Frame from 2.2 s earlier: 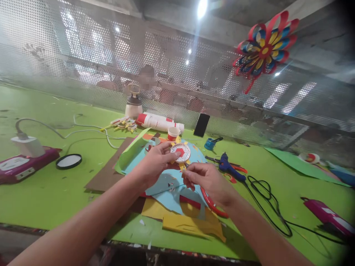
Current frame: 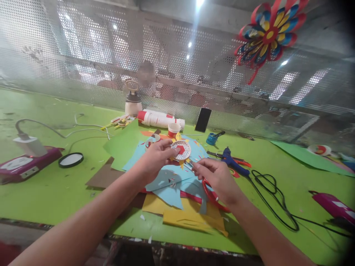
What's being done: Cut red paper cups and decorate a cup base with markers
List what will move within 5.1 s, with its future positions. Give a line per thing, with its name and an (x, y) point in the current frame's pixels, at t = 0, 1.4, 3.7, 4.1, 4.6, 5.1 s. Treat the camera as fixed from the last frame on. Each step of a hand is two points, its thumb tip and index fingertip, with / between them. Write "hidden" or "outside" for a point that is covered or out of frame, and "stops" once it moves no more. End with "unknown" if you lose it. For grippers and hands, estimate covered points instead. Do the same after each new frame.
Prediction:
decorated paper cup base with yellow petals: (181, 150) (166, 136) stops
scissors with red and yellow handles: (211, 192) (215, 184) hidden (204, 182) stops
left hand: (185, 149)/(183, 148) (168, 134)/(167, 133) (165, 136)/(166, 134) stops
right hand: (193, 164)/(194, 174) (219, 191)/(206, 182) unknown

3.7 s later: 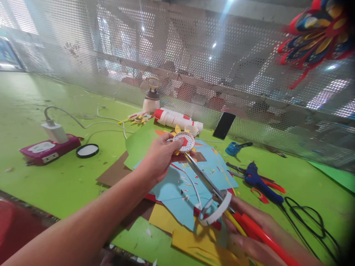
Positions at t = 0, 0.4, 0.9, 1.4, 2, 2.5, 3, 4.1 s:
white paper cup rim ring: hidden (218, 210) (218, 210) (218, 210) (218, 211) (218, 211) (218, 210) (224, 215)

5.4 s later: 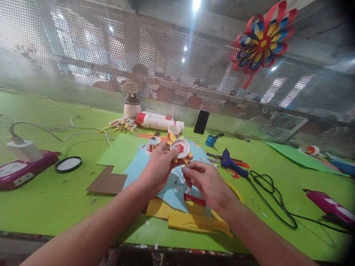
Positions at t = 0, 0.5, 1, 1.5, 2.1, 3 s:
decorated paper cup base with yellow petals: (180, 149) (183, 153) (190, 161) (196, 161) stops
scissors with red and yellow handles: (225, 203) (216, 192) (217, 195) stops
left hand: (184, 147)/(181, 146) (185, 150)/(185, 150) (197, 158)/(194, 156) (196, 157)/(192, 157) (192, 151)/(195, 159) (192, 158)/(191, 161)
right hand: (181, 168)/(186, 174) (204, 185)/(198, 180) (194, 158)/(194, 164) (202, 161)/(200, 164) (203, 161)/(200, 164) (207, 156)/(202, 164)

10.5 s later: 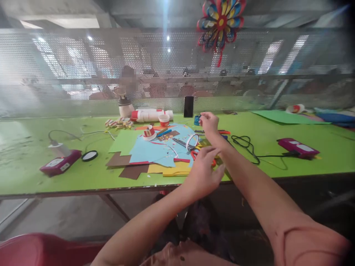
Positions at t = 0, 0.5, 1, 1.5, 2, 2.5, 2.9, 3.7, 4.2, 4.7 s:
white paper cup rim ring: (192, 143) (192, 143) (192, 143) (192, 143) (192, 142) (189, 140) (192, 137) stops
cut red and white striped paper cup: (149, 133) (149, 133) (149, 133) (149, 133) (149, 133) (149, 133) (149, 133) (149, 134) (142, 129) (141, 133)
left hand: (224, 165)/(224, 152) (267, 184)/(266, 166) (254, 200)/(265, 194) (141, 145)/(140, 148) (158, 132)/(159, 136) (132, 125)/(133, 128) (140, 131)/(139, 134) (148, 138)/(146, 137) (144, 137)/(142, 134) (142, 137)/(140, 135)
right hand: (200, 112)/(200, 113) (212, 95)/(214, 95) (210, 100)/(212, 99) (194, 137)/(192, 135) (197, 139)/(190, 133) (189, 138)/(193, 142) (195, 132)/(196, 138) (196, 126)/(192, 125) (174, 133)/(174, 133) (178, 134)/(174, 135)

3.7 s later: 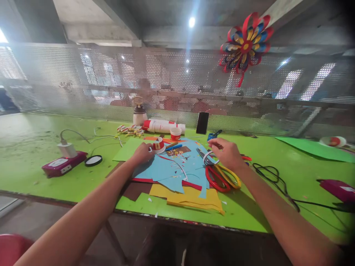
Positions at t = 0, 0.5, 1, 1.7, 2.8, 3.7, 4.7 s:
cut red and white striped paper cup: (158, 146) (151, 139) (150, 143) (150, 145) (150, 145) (150, 145) (149, 138)
left hand: (156, 150)/(154, 148) (152, 148)/(151, 145) (151, 147)/(148, 145) (173, 162)/(177, 159) (163, 164)/(166, 167) (146, 136)/(148, 133) (152, 145)/(151, 145)
right hand: (212, 146)/(207, 144) (185, 149)/(186, 150) (191, 152)/(185, 152) (194, 144)/(189, 142) (197, 150)/(194, 152) (203, 144)/(201, 149) (192, 140)/(194, 142)

